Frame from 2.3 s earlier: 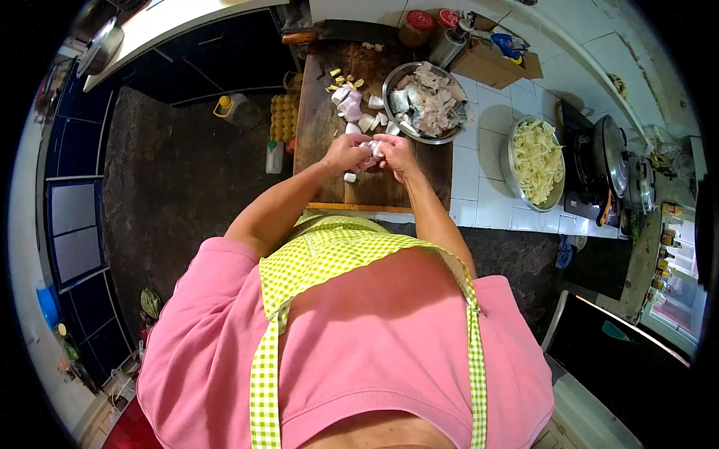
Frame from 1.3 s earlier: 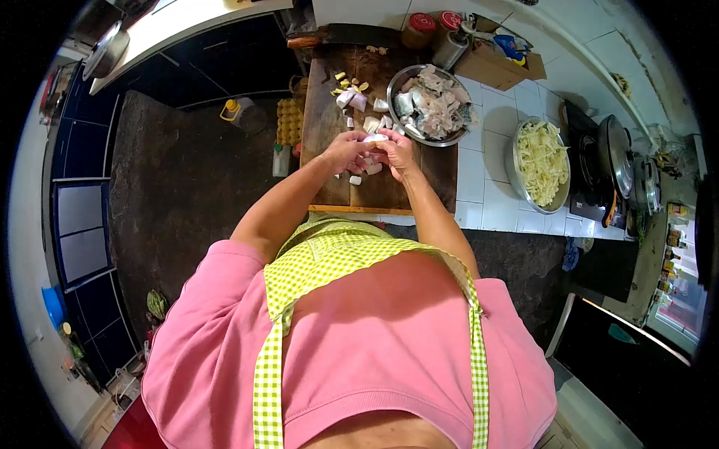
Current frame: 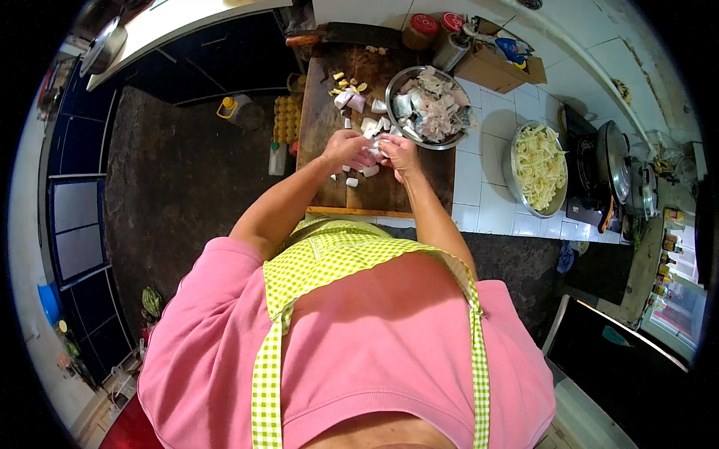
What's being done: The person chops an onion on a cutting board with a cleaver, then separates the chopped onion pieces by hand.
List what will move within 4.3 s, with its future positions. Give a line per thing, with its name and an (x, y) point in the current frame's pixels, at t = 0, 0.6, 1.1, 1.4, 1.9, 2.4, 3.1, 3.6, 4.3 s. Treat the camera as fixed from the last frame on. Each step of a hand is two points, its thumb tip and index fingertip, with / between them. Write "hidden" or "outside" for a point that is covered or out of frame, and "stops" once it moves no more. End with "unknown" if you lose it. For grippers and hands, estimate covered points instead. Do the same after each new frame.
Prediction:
left hand: (369, 139)/(369, 147) (354, 106)/(363, 100) (372, 132)/(365, 117) (373, 126)/(378, 126) (370, 135)/(368, 118) (372, 144)/(379, 138) (363, 141)/(372, 128) (368, 144)/(374, 129) (367, 139)/(377, 132)

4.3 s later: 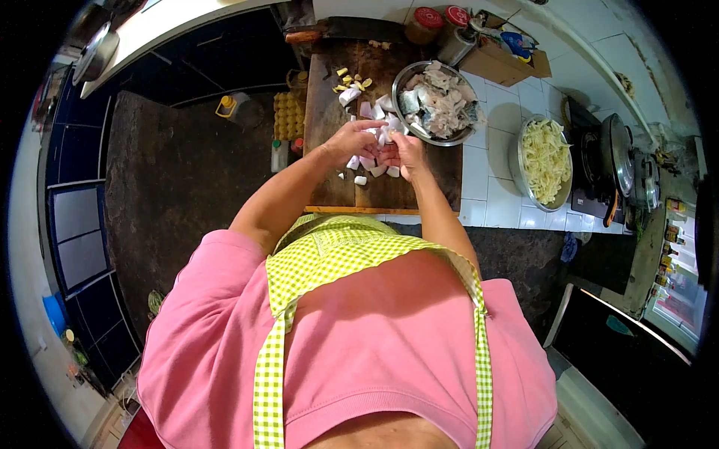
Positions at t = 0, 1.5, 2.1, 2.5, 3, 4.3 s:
left hand: (375, 137)/(385, 129) (373, 128)/(374, 124) (382, 137)/(380, 145) (380, 138)/(381, 145) (369, 112)/(368, 93) (377, 132)/(378, 138)
right hand: (389, 135)/(382, 144) (382, 132)/(385, 142) (387, 145)/(380, 142) (384, 140)/(384, 135) (407, 141)/(406, 133) (389, 136)/(385, 129)

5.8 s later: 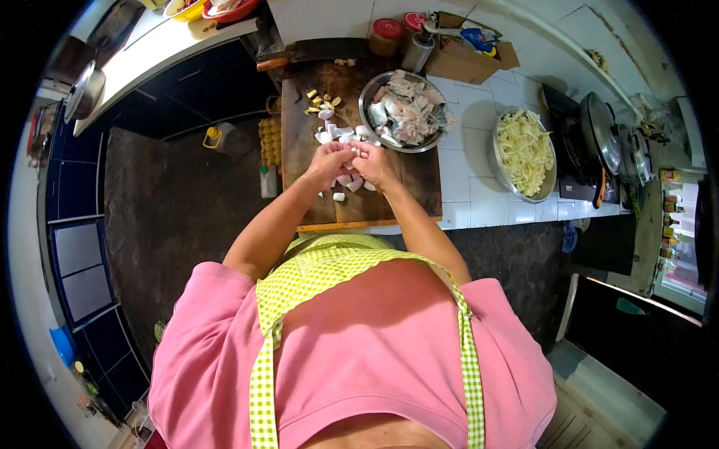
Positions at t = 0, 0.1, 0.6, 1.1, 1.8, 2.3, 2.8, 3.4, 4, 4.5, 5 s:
left hand: (352, 152)/(354, 150) (350, 149)/(352, 148) (354, 157)/(356, 155) (334, 129)/(334, 125) (341, 142)/(349, 137) (349, 155)/(352, 154) (354, 160)/(354, 151) (351, 159)/(354, 154) (345, 137)/(345, 132) (358, 142)/(357, 131) (354, 158)/(360, 154)
right hand: (352, 162)/(348, 145) (353, 158)/(352, 144) (354, 156)/(354, 151) (367, 148)/(366, 149) (353, 139)/(353, 131) (358, 157)/(357, 155) (358, 169)/(359, 162) (363, 159)/(365, 153) (379, 155)/(382, 157) (382, 163)/(387, 155) (361, 156)/(360, 153)

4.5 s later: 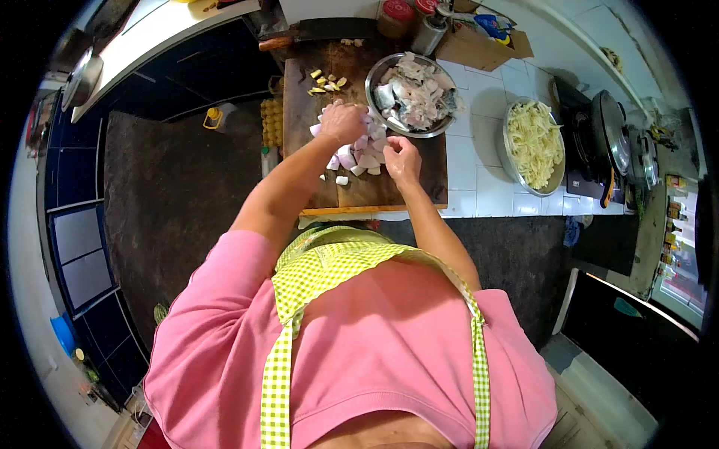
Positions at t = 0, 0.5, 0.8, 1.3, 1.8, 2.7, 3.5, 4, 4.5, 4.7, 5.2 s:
cleaver with wooden handle: (318, 30) (318, 30) (318, 30) (318, 30) (312, 30) (326, 83) (336, 176) (326, 175) (365, 119) (343, 104) (342, 54)
chopped onion pieces: (355, 146) (351, 136) (346, 135) (343, 141) (333, 141) stops
purple onion chunk: hidden hidden (353, 143) (326, 151) (294, 165) (307, 164) (317, 174) (314, 176) hidden hidden hidden
left hand: (363, 125)/(362, 113) (359, 142)/(365, 137) (353, 145)/(356, 142) (324, 148)/(326, 146) (289, 162)/(292, 163) (307, 164)/(302, 168) (317, 169)/(311, 174) (316, 176)/(307, 178) (321, 126)/(326, 134) (293, 85)/(320, 96) (300, 123)/(304, 136)
right hand: (388, 147)/(392, 139) (365, 139)/(364, 136) (352, 145)/(351, 143) (350, 117)/(348, 123) (311, 31)/(308, 41) (336, 94)/(339, 84) (376, 206)/(365, 185) (358, 203)/(351, 188) (376, 144)/(377, 140) (355, 127)/(358, 127) (338, 70)/(335, 75)

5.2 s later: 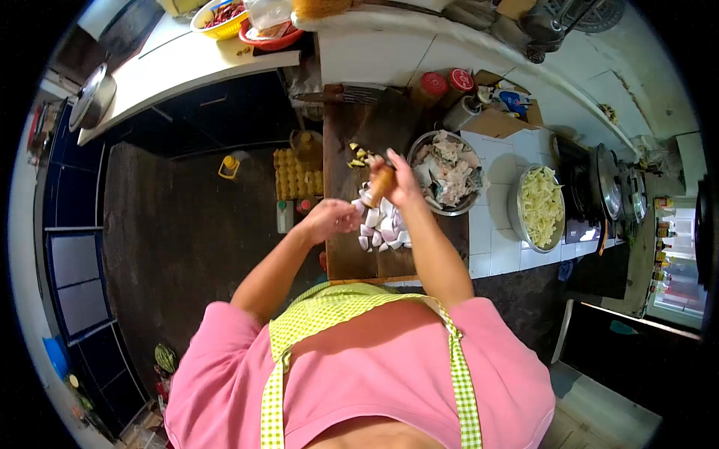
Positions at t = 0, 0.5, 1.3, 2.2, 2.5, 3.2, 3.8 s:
cleaver with wooden handle: (391, 135) (362, 102) (363, 100) (363, 100) (363, 100) (363, 100) hidden
chopped onion pieces: (382, 223) (382, 223) (393, 211) (403, 222) (424, 233) (419, 237) (419, 237)
left hand: (353, 205)/(357, 218) (334, 214)/(335, 222) (395, 246)/(402, 235) (408, 213)/(398, 203) (435, 234)/(431, 227) (521, 331)/(520, 325) (567, 344)/(566, 340)
right hand: (387, 152)/(382, 155) (352, 107)/(351, 108) (412, 250)/(413, 227) (492, 275)/(491, 274) (498, 286)/(493, 282) (504, 364)/(502, 361) (560, 368)/(559, 365)

